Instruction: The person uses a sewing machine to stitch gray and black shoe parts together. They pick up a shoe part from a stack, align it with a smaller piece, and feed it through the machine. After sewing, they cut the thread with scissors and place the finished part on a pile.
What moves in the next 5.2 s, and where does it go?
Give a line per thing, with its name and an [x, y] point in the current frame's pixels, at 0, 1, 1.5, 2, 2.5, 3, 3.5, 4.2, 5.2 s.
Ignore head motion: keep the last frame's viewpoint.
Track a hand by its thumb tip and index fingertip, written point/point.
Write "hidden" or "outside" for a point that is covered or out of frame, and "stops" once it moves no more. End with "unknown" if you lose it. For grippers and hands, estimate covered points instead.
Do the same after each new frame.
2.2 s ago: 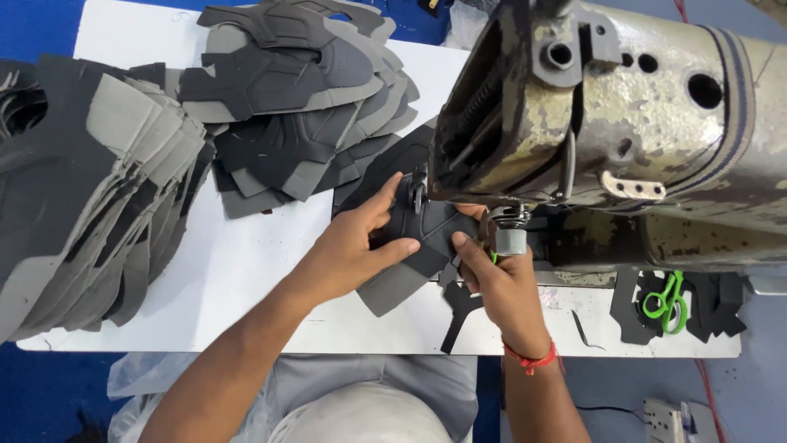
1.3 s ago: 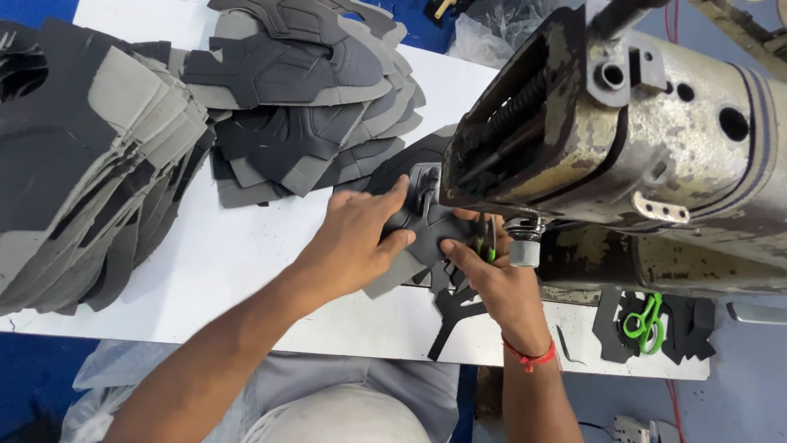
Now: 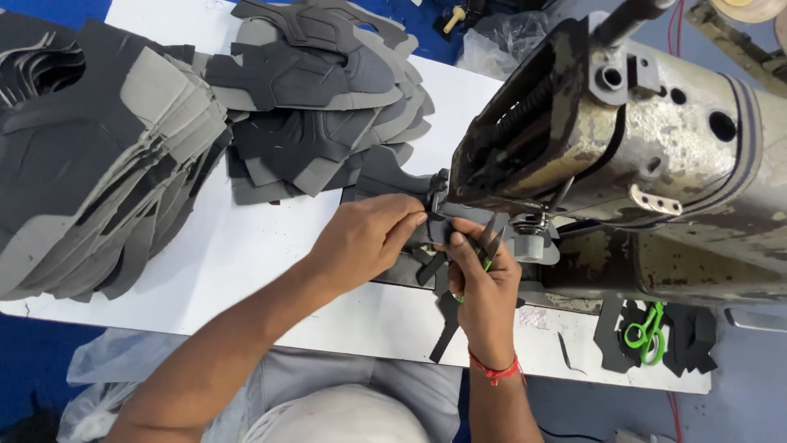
gray and black shoe upper: [406, 197] [418, 171] [406, 157] [399, 177] stops
gray and black shoe upper: [80, 141] [80, 141] [80, 141] [80, 141] [80, 141] [80, 141] [80, 141] [15, 126] [433, 302]
black Y-shaped trim piece: hidden hidden hidden hidden [458, 287] [403, 271] [447, 310] [361, 324] [475, 319]
small green-handled thread snips: [487, 246] [499, 257] [539, 234] [529, 266] [518, 298] [507, 331] [458, 342] [412, 382] [515, 353]
left hand: [421, 219]/[416, 215] [416, 199]/[412, 224] [413, 203]/[404, 216] [404, 245]/[401, 239] [416, 290]/[431, 303] [403, 278]/[408, 274] [292, 255]/[292, 229] outside [371, 288]/[376, 267]
right hand: [460, 236]/[457, 222] [475, 243]/[475, 223] [524, 220]/[527, 214] [515, 259]/[520, 232] [482, 312]/[474, 289] [483, 309]/[478, 300] [429, 329]/[425, 323] [384, 372]/[373, 363] [489, 342]/[489, 356]

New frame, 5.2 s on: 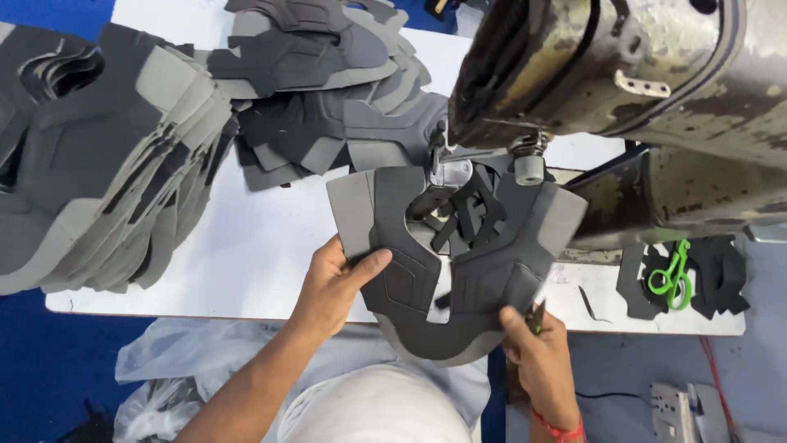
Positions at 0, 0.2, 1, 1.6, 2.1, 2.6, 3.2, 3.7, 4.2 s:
gray and black shoe upper: [449, 277] [427, 276] [419, 281] [419, 284] [411, 291] stops
black Y-shaped trim piece: [492, 289] [515, 286] [402, 247] [404, 247] [388, 250] stops
small green-handled thread snips: [536, 320] [570, 319] [450, 276] [453, 280] [464, 286] [460, 284] [465, 280] [524, 273] [467, 283]
left hand: [384, 258]/[388, 239] [390, 259]/[393, 239] [403, 279]/[393, 248] [403, 272]/[395, 248] [371, 268]/[370, 249] [374, 268]/[372, 252] [392, 268]/[386, 251] stops
right hand: [509, 311]/[510, 325] [537, 300]/[529, 298] [420, 273]/[420, 254] [427, 274]/[424, 258] [441, 291]/[428, 265] [425, 285]/[427, 267] [428, 284]/[429, 268] [492, 266]/[484, 254] [438, 281]/[428, 267]

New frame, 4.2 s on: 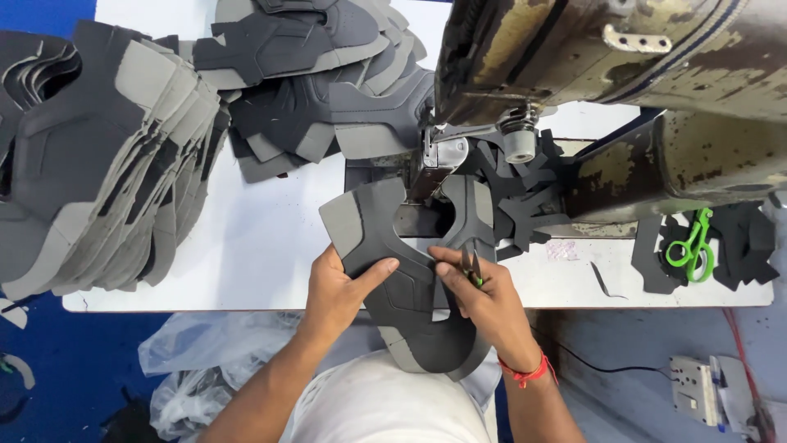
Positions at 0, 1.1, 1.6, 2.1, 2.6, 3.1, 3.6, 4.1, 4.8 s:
gray and black shoe upper: [418, 278] [440, 279] [440, 280] [439, 278] [435, 265] [433, 256] [438, 246] [436, 229] [400, 226]
black Y-shaped trim piece: [389, 236] [443, 254] [445, 250] [445, 243] [440, 222] [440, 215] [439, 202] [445, 184] [442, 178]
small green-handled thread snips: [472, 269] [506, 324] [506, 318] [506, 317] [508, 299] [510, 288] [515, 255] [512, 223] [488, 216]
left hand: [393, 263]/[384, 245] [422, 262]/[413, 237] [420, 253]/[414, 229] [421, 237]/[417, 214] [425, 195]/[420, 187] [427, 181]/[421, 175] [418, 204]/[407, 185] [418, 171]/[408, 156] [429, 163]/[421, 121]
right hand: [442, 269]/[431, 254] [467, 306]/[472, 292] [466, 303]/[469, 289] [467, 303]/[470, 288] [468, 286]/[473, 268] [468, 279]/[473, 263] [471, 249]/[475, 238] [470, 219]/[474, 219] [447, 209]/[460, 207]

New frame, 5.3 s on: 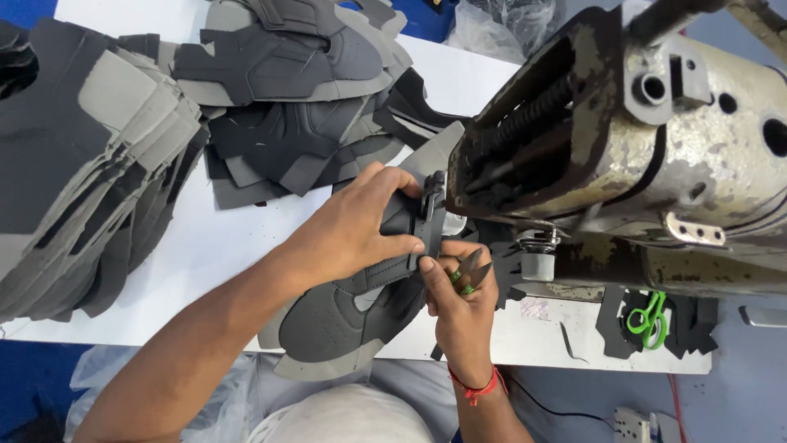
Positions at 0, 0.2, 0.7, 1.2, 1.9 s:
gray and black shoe upper: [369, 277] [375, 269] [374, 246] [423, 258] [422, 248]
black Y-shaped trim piece: [429, 228] [432, 225] [437, 195] [405, 176] [399, 161]
small green-handled thread snips: [467, 274] [469, 270] [472, 253] [547, 333] [487, 334]
left hand: [417, 247]/[409, 189] [419, 242]/[413, 184] [420, 218]/[438, 156] [414, 209]/[386, 160] [407, 197]/[381, 142]
right hand: [428, 262]/[445, 251] [431, 257]/[449, 238] [441, 231]/[455, 234] [519, 320]/[504, 303] [449, 308]/[473, 272]

